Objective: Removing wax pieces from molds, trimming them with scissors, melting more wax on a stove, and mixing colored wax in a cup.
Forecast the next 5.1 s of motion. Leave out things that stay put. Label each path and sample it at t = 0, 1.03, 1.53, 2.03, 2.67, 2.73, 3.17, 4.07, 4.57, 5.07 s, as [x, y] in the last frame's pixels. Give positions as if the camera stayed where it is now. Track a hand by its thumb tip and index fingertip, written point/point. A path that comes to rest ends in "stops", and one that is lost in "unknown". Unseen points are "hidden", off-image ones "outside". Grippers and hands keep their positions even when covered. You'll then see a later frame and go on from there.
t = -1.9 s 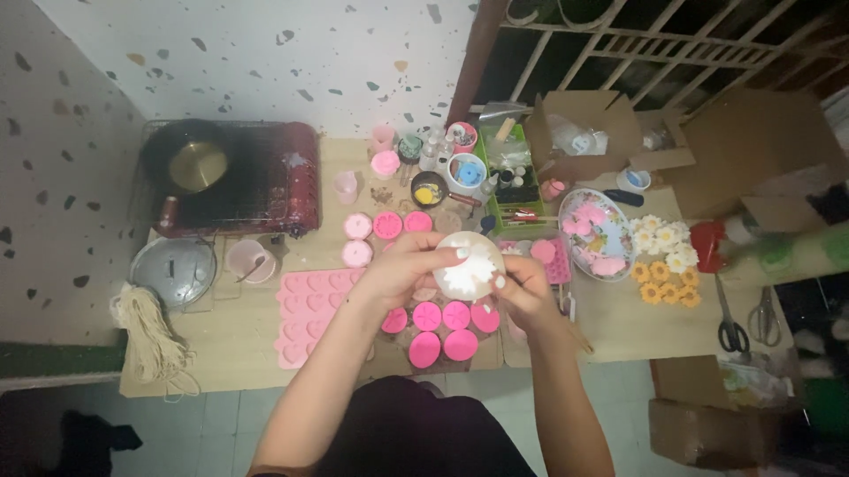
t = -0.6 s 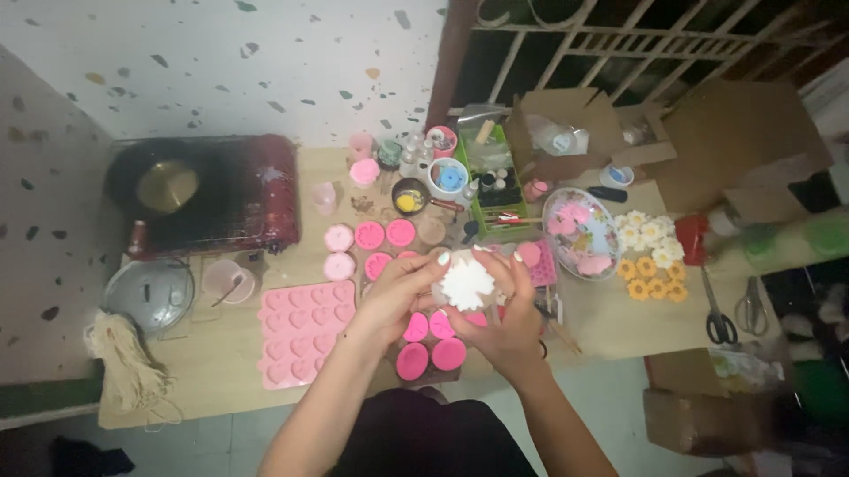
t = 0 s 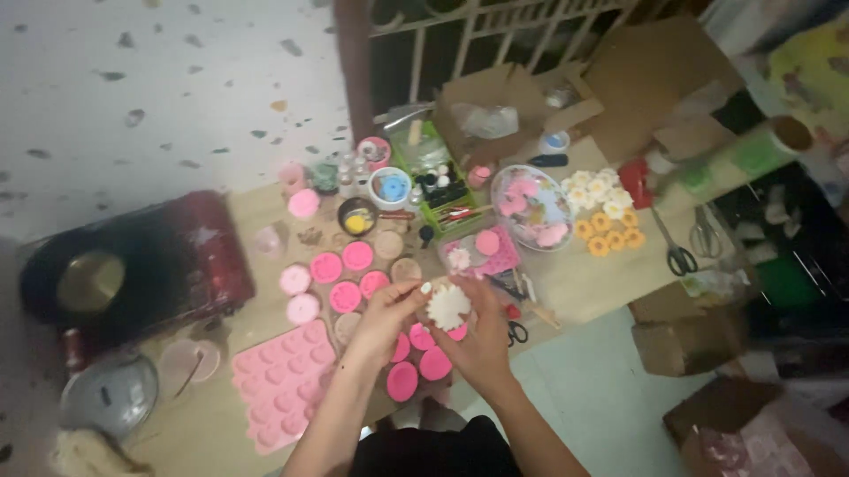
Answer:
white wax flower: [448, 306] [639, 198] [612, 192] [617, 186] stops
round beige silicone mold: [444, 299] [405, 297] [402, 295] [399, 292] outside outside outside [327, 316] [386, 280] [381, 279]
thin wooden toothpick: hidden hidden hidden hidden hidden hidden hidden [371, 302] [416, 287] [388, 284]
left hand: [425, 291]/[436, 288] [389, 315]/[402, 307] unknown
right hand: [430, 326]/[463, 277] [609, 225]/[599, 222] [609, 202]/[609, 202] [612, 208]/[615, 208] [292, 420]/[282, 421] [281, 427]/[273, 429] [260, 423]/[262, 417] [381, 315]/[374, 293] [409, 303]/[435, 264] [397, 292]/[431, 261]

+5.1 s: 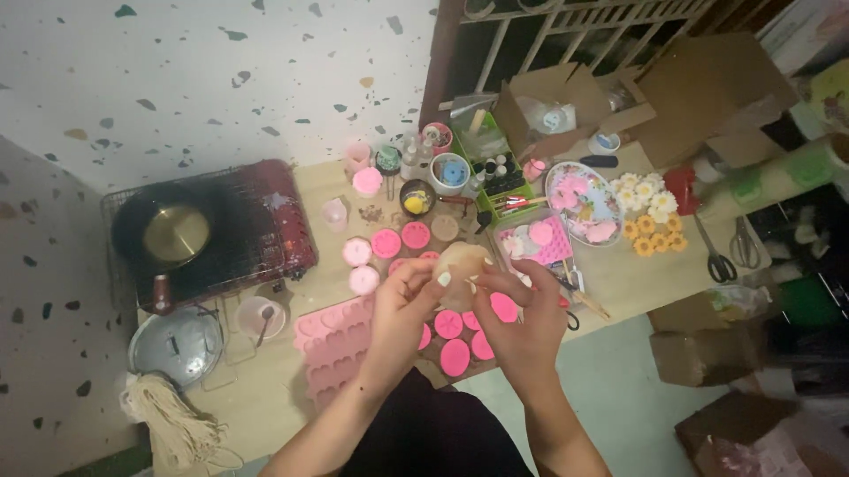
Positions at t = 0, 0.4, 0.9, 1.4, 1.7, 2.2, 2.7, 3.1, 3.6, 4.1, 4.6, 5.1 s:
round beige silicone mold: [463, 276] [461, 278] [465, 286] [474, 294] [474, 295] [476, 296] [465, 289] [462, 285] [464, 291] [466, 298] [469, 307] [464, 306]
thin wooden toothpick: [472, 281] [469, 282] hidden hidden hidden hidden [476, 291] [489, 291] [475, 291] [475, 300] [476, 310] hidden
left hand: [441, 279]/[448, 267] [447, 285]/[447, 269] [454, 296]/[456, 279] [461, 306]/[452, 269] [459, 306]/[455, 267] [462, 306]/[454, 268] [464, 306]/[456, 272] [435, 287]/[442, 269] [441, 292]/[450, 272] [460, 311]/[455, 277] stops
right hand: [478, 290]/[520, 263] [475, 290]/[513, 267] [469, 293]/[502, 266] [477, 299]/[501, 265] [475, 302]/[503, 265] [476, 302]/[504, 262] [474, 298]/[509, 272] [496, 304]/[538, 274] [484, 305]/[521, 266] [473, 323]/[487, 279] [478, 319]/[501, 285] [472, 328]/[481, 310]

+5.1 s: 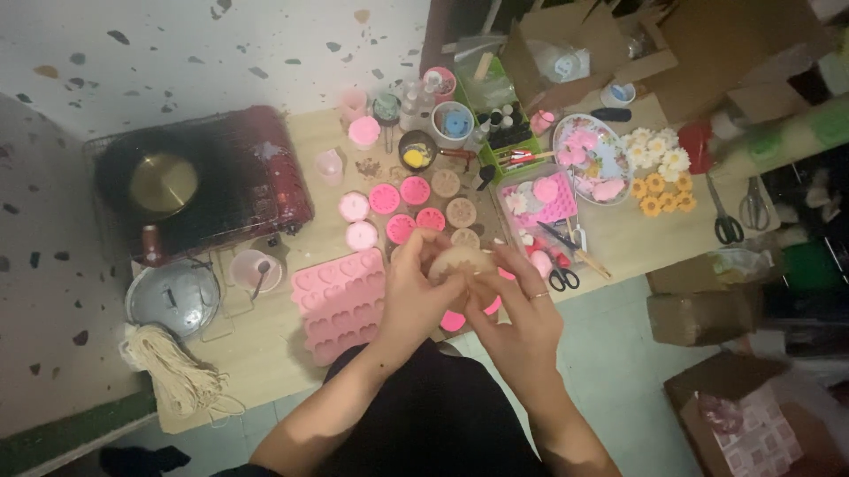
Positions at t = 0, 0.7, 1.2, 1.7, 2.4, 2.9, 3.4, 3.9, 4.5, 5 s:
round beige silicone mold: [463, 270] [462, 275] [453, 281] [452, 284] [458, 282] [466, 275] [466, 272] [462, 272] [383, 301] [310, 322]
left hand: [458, 274]/[447, 244] [459, 273]/[457, 247] [455, 266]/[453, 255] [453, 270]/[450, 264] [457, 266]/[453, 258] [455, 261]/[454, 252] [448, 255]/[458, 259] [452, 263]/[454, 256] [371, 294]/[377, 289] [298, 325]/[303, 325]
right hand: [470, 294]/[481, 276] [467, 284]/[477, 269] [463, 291]/[468, 276] [462, 294]/[466, 277] [469, 290]/[468, 279] [479, 289]/[477, 265] [495, 283]/[490, 263] [480, 284]/[485, 265] [512, 269]/[510, 261] [639, 278]/[633, 276]

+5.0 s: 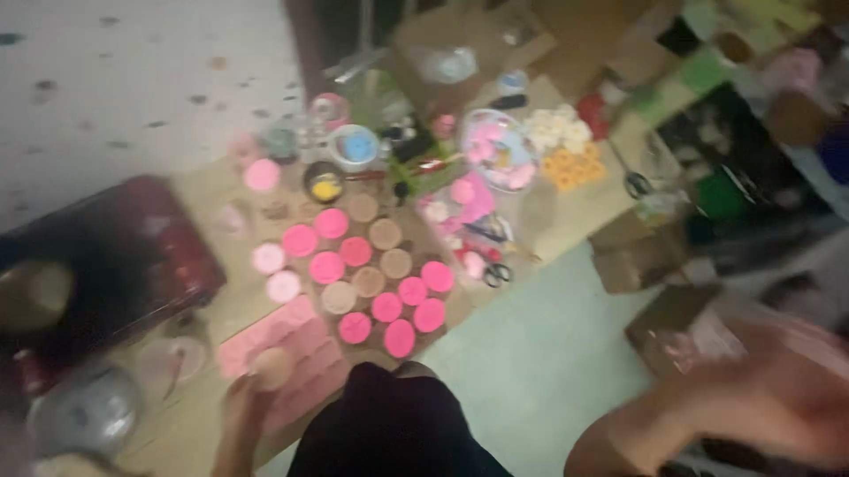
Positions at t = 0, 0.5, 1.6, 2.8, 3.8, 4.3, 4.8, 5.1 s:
round beige silicone mold: [271, 368] hidden [97, 421] [331, 317] [357, 285] [344, 288] [381, 259] [388, 260]
right hand: [578, 273]/[573, 271] [571, 310]/[570, 310] [281, 399]/[278, 390] [361, 333]/[399, 309] [495, 259]/[501, 252] [472, 304]/[477, 301] [477, 299]/[479, 296] [474, 284]/[480, 283]

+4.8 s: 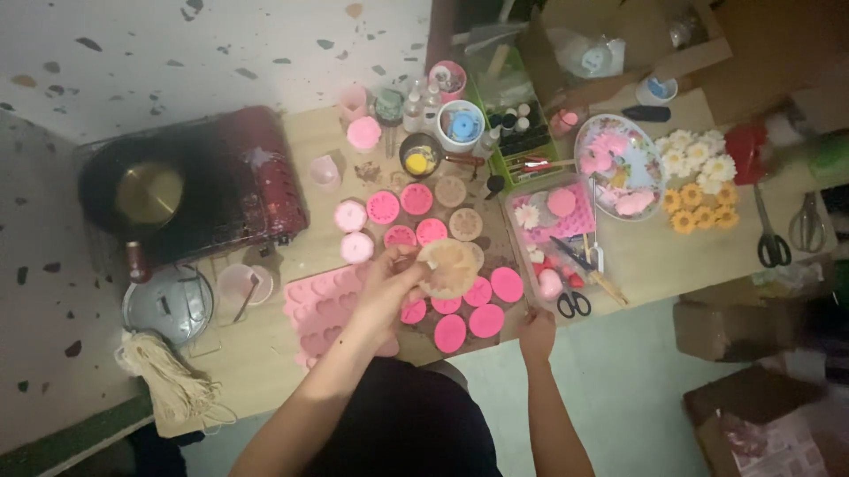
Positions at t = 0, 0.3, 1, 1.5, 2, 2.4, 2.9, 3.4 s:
round beige silicone mold: [447, 268] [454, 273] [460, 295] [457, 309] [462, 319] [457, 319] [438, 335] [465, 285]
left hand: [427, 268]/[422, 253] [436, 267]/[431, 256] [457, 291]/[451, 276] [457, 299]/[452, 284] [465, 303]/[457, 288] [460, 293]/[453, 281] [432, 309]/[432, 309] [444, 282]/[442, 278]
right hand: [528, 313]/[531, 310] [533, 304]/[539, 304] [469, 302]/[475, 291] [463, 324]/[470, 304] [470, 329]/[473, 317] [466, 326]/[472, 316] [445, 338]/[452, 332] [505, 298]/[500, 284]

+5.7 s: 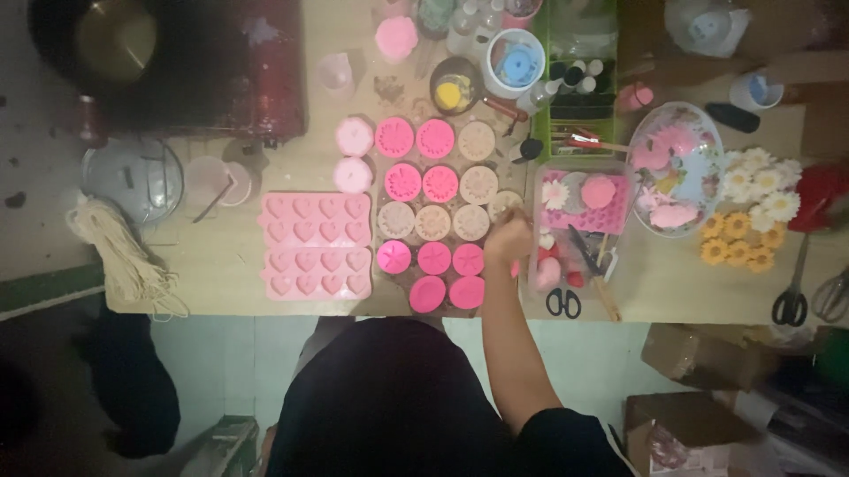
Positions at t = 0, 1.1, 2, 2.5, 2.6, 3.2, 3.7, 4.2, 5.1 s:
pale pink round mold: [352, 175] [352, 175] [345, 183] [401, 275] [409, 274] [377, 259] [330, 296] [334, 264] [336, 171]
small black-handled scissors: [562, 297] [562, 297] [562, 297] [555, 299] [555, 303] [435, 358] [374, 356] [359, 334] [406, 261]
right hand: [505, 210]/[512, 212] [420, 212]/[421, 202] [324, 200]/[363, 169] [549, 302]/[565, 305] [547, 304]/[566, 308] [430, 384]/[463, 354] [365, 394]/[400, 360] [349, 361]/[378, 360] [396, 270]/[412, 273]

